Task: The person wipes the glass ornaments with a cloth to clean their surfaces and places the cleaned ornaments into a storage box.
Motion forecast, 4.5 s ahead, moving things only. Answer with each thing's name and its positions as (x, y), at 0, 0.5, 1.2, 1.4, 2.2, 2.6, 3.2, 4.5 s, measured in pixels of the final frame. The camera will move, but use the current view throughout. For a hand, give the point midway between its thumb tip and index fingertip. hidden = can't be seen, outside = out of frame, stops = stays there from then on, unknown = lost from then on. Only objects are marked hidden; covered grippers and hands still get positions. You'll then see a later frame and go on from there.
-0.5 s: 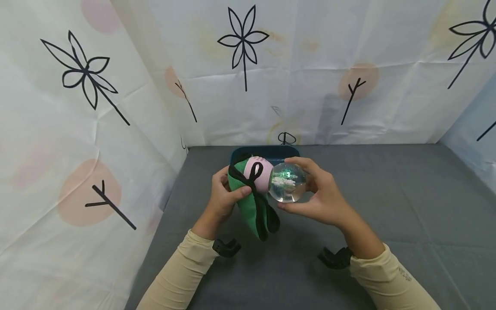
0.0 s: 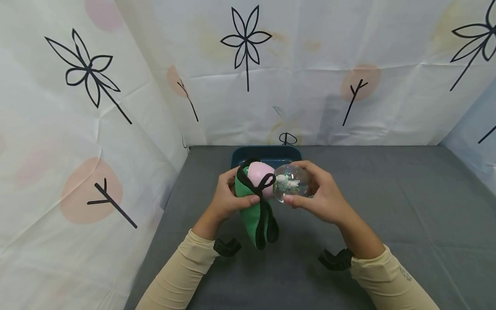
glass snow globe with pink base: (281, 182) (280, 181) (297, 159) (297, 152) (287, 149) (284, 149) (278, 156) (280, 159)
green cloth with black trim: (255, 203) (254, 202) (253, 193) (252, 193) (252, 194) (251, 193) (251, 194) (255, 199)
left hand: (258, 184) (257, 181) (253, 177) (252, 174) (253, 177) (253, 177) (254, 178) (261, 183)
right hand: (285, 185) (283, 184) (304, 157) (303, 148) (288, 143) (282, 143) (274, 148) (295, 150)

